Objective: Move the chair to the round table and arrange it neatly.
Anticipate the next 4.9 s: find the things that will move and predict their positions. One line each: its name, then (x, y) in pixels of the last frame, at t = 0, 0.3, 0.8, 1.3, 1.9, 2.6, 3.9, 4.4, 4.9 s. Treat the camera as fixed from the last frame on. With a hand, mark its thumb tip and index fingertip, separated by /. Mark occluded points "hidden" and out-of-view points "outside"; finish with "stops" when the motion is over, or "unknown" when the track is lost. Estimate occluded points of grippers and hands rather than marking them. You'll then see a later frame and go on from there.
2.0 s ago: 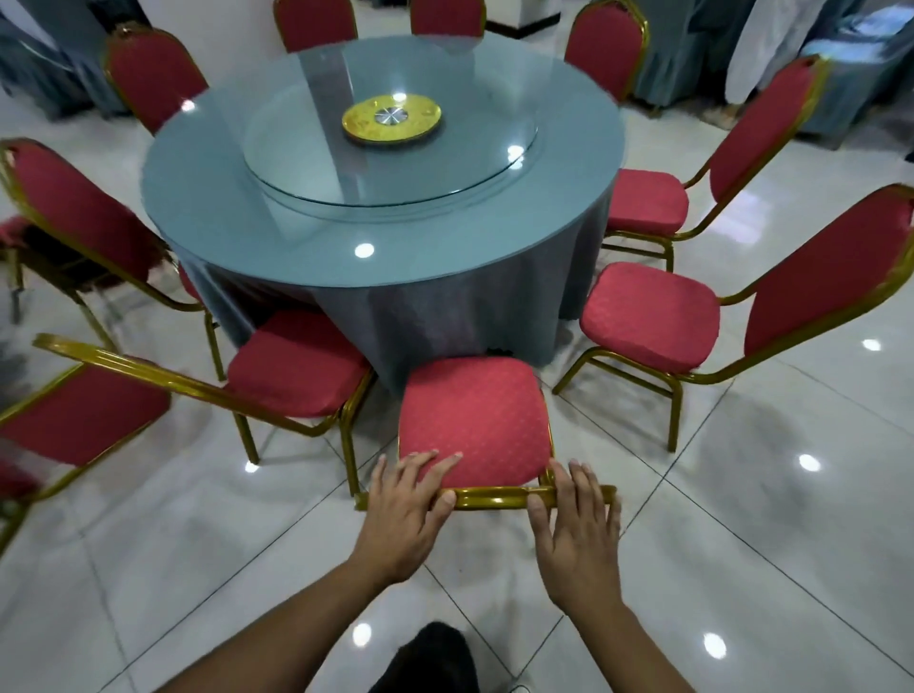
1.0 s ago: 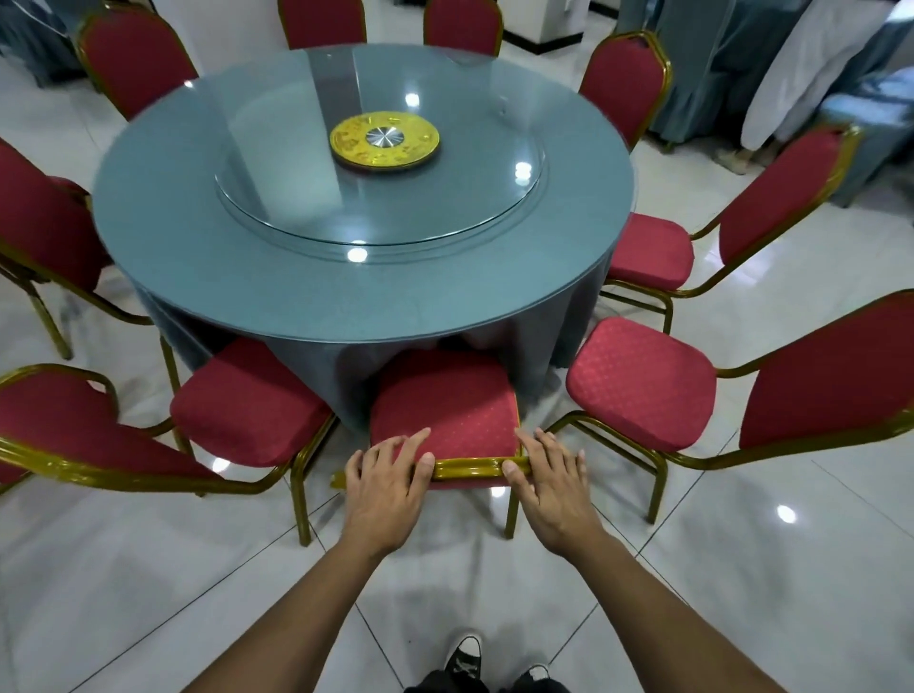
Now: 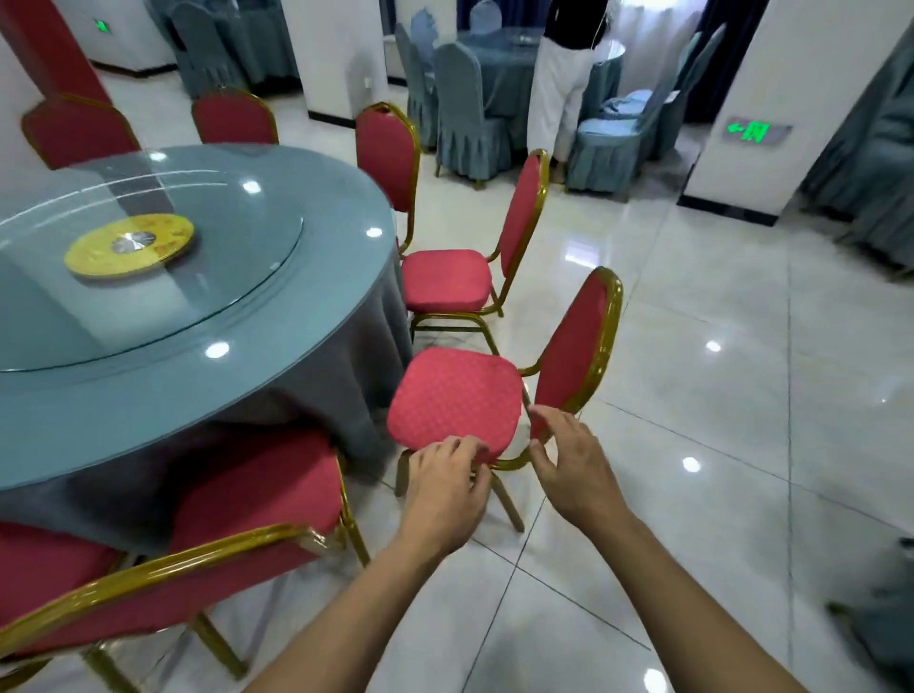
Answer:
red chair with gold frame: (488, 393) (488, 393) (488, 393) (495, 397) (468, 385) (417, 361) (435, 350) stops
left hand: (494, 458)/(498, 443) (604, 418)/(602, 405) (644, 331)/(626, 309) (647, 336)/(620, 314) (578, 299)/(548, 308) (497, 271)/(477, 280) (558, 155)/(550, 154) (528, 126)/(518, 126) (485, 108)/(475, 109)
right hand: (537, 438)/(536, 405) (641, 407)/(639, 376) (658, 303)/(652, 281) (613, 273)/(601, 270) (586, 267)/(580, 279) (514, 239)/(497, 241) (562, 143)/(550, 133) (532, 117)/(521, 111) (478, 100)/(466, 96)

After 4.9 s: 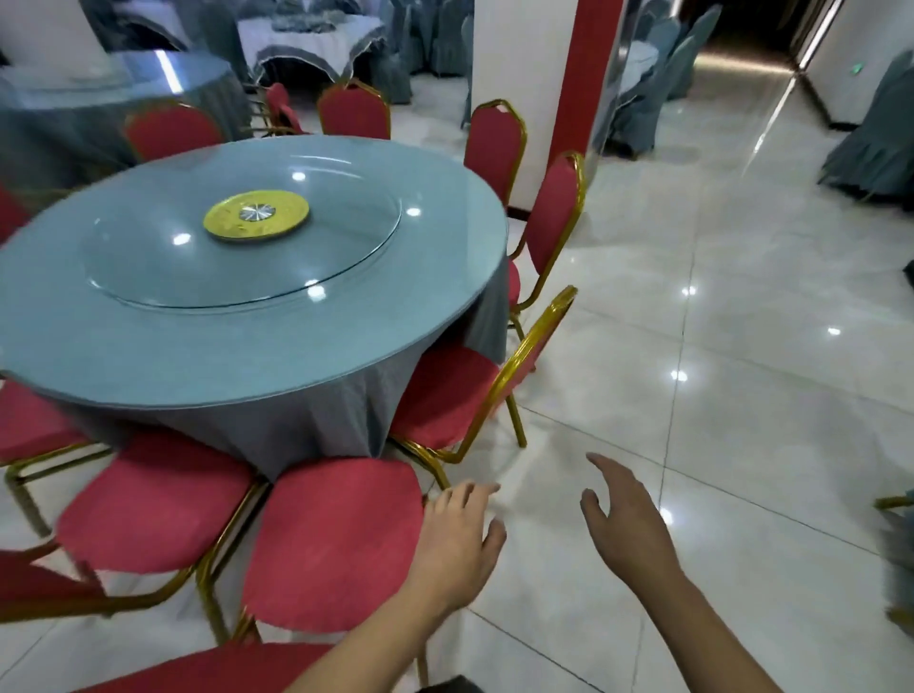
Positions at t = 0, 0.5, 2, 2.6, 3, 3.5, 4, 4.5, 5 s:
red chair with gold frame: (326, 564) (326, 564) (326, 564) (326, 564) (326, 564) (326, 564) (326, 564) (328, 583) (351, 576)
red chair with gold frame: (464, 393) (464, 393) (503, 364) (500, 362) (491, 371) stops
left hand: (500, 514)/(501, 484) (534, 375)/(514, 343) (552, 303)/(548, 316) (565, 311)/(558, 324) (540, 378)/(526, 379) (424, 577)/(408, 568) (244, 672)/(232, 657) (150, 691)/(168, 687) outside
right hand: (590, 492)/(591, 454) (582, 339)/(579, 313) (610, 289)/(597, 280) (605, 293)/(591, 283) (565, 350)/(548, 346) (475, 489)/(453, 483) (323, 565)/(302, 563) outside/(242, 685) outside/(346, 668)

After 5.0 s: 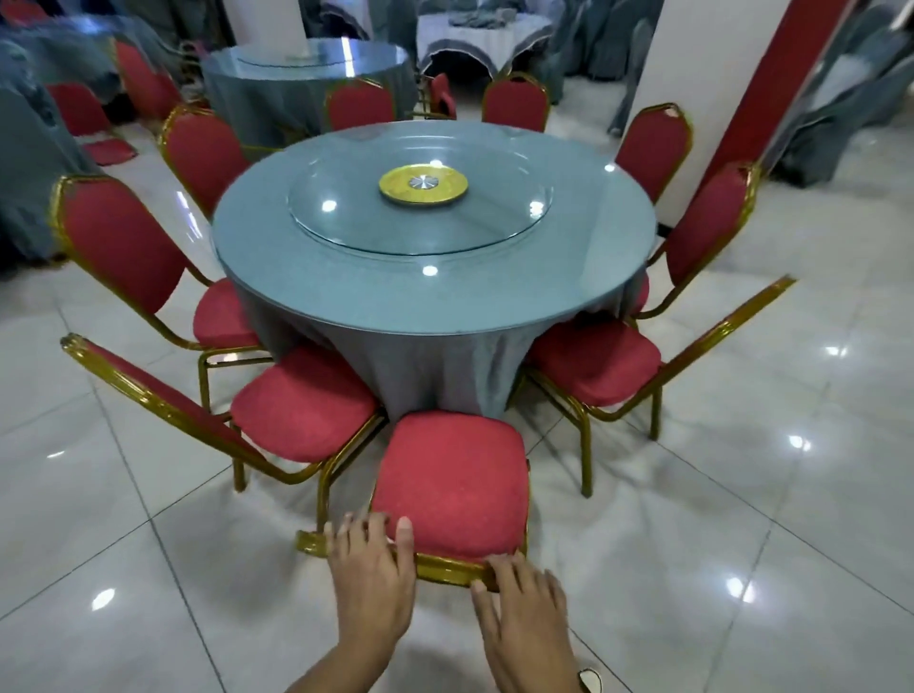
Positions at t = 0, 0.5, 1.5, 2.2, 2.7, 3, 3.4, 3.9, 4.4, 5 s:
red chair with gold frame: (274, 412) (274, 412) (274, 412) (274, 412) (274, 412) (274, 412) (278, 410) (285, 411) (307, 423) (307, 423)
red chair with gold frame: (448, 507) (488, 467) (483, 404) (486, 423) stops
left hand: (398, 514)/(396, 532) (540, 472)/(532, 442) (535, 380)/(519, 358) (327, 417)/(331, 406) (191, 395)/(195, 379) (127, 376)/(129, 359) (77, 371)/(68, 340) (50, 380)/(52, 336) (8, 287)/(28, 267) (5, 201)/(22, 186)
right hand: (477, 579)/(485, 544) (605, 473)/(613, 448) (580, 357)/(570, 357) (405, 383)/(402, 359) (252, 377)/(248, 355) (172, 380)/(168, 361) (114, 384)/(128, 361) (69, 376)/(89, 372) (47, 300)/(56, 306) (17, 220)/(33, 214)

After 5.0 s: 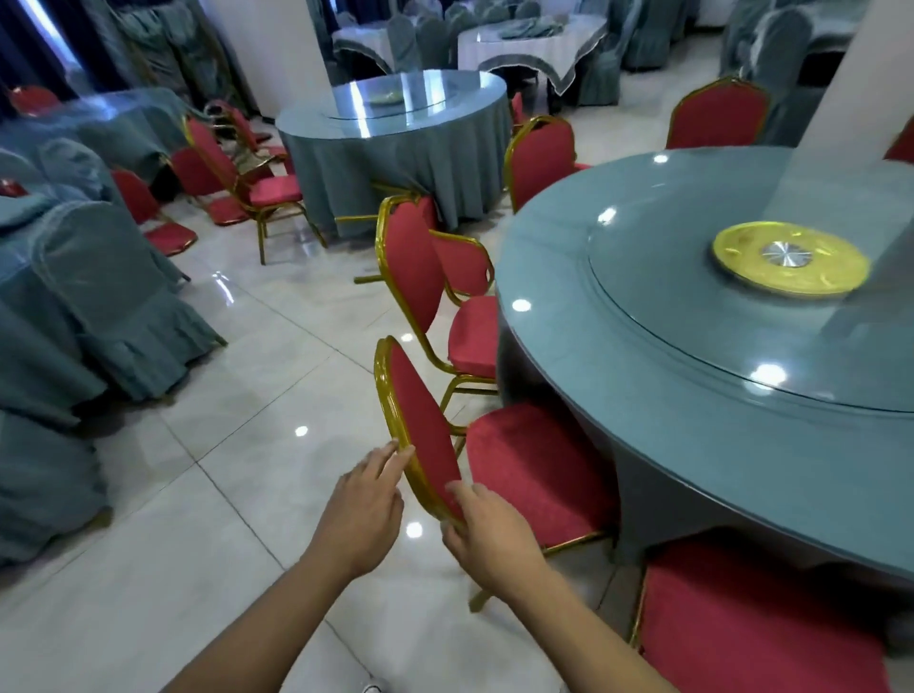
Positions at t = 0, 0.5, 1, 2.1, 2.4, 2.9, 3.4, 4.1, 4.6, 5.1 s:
red chair with gold frame: (503, 464) (484, 447) (488, 461) (501, 423) (501, 423) (501, 423) (501, 423) hidden hidden hidden
red chair with gold frame: (443, 300) (443, 300) (443, 300) (443, 300) (440, 272) (445, 277) (444, 271) (523, 345) (523, 345) hidden
red chair with gold frame: (457, 257) (457, 257) (457, 257) (457, 257) (457, 257) (457, 257) (457, 257) (457, 257) (457, 257) (422, 241)
left hand: (401, 479)/(408, 436) (378, 412)/(397, 379) (379, 420)/(401, 404) (351, 226)/(368, 207) (358, 222)/(377, 208) (365, 216)/(383, 201) (372, 203)/(388, 192) (388, 158)/(397, 157) (427, 185)/(434, 186) (454, 243)/(458, 237)
right hand: (440, 517)/(445, 488) (404, 462)/(420, 429) (396, 480)/(408, 457) (351, 245)/(365, 237) (355, 241)/(374, 230) (377, 244)/(387, 239) (373, 217)/(378, 219) (413, 170)/(417, 169) (456, 199)/(460, 199) (483, 258)/(485, 255)

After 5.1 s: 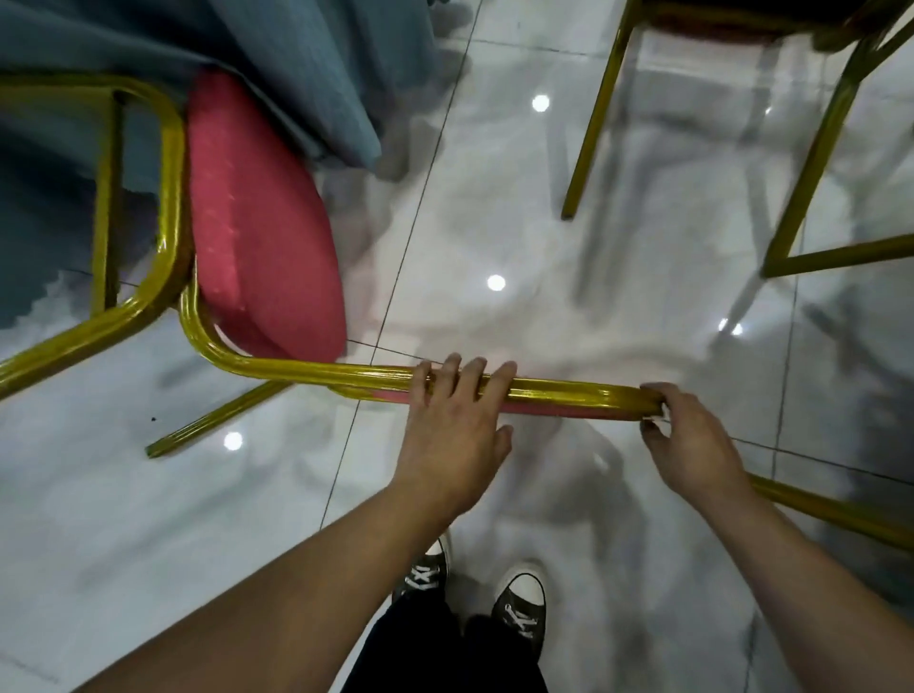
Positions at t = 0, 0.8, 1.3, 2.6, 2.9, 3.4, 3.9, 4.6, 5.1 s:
red chair with gold frame: (293, 286) (47, 335) outside outside outside outside outside hidden hidden

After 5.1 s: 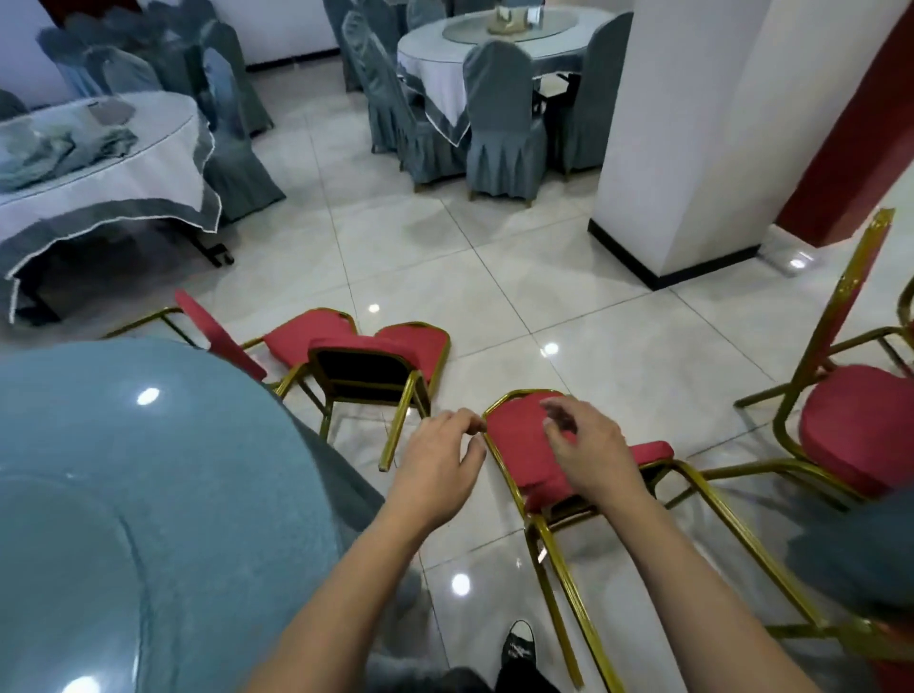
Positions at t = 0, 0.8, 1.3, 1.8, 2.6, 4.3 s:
left hand: (483, 432)/(488, 422) (598, 240)/(608, 246) (654, 242)/(663, 249) (638, 240)/(642, 249) (563, 387)/(573, 397) unknown
right hand: (546, 422)/(540, 405) (635, 290)/(641, 283) (677, 301)/(689, 301) (601, 294)/(612, 295) (505, 413)/(504, 425) unknown

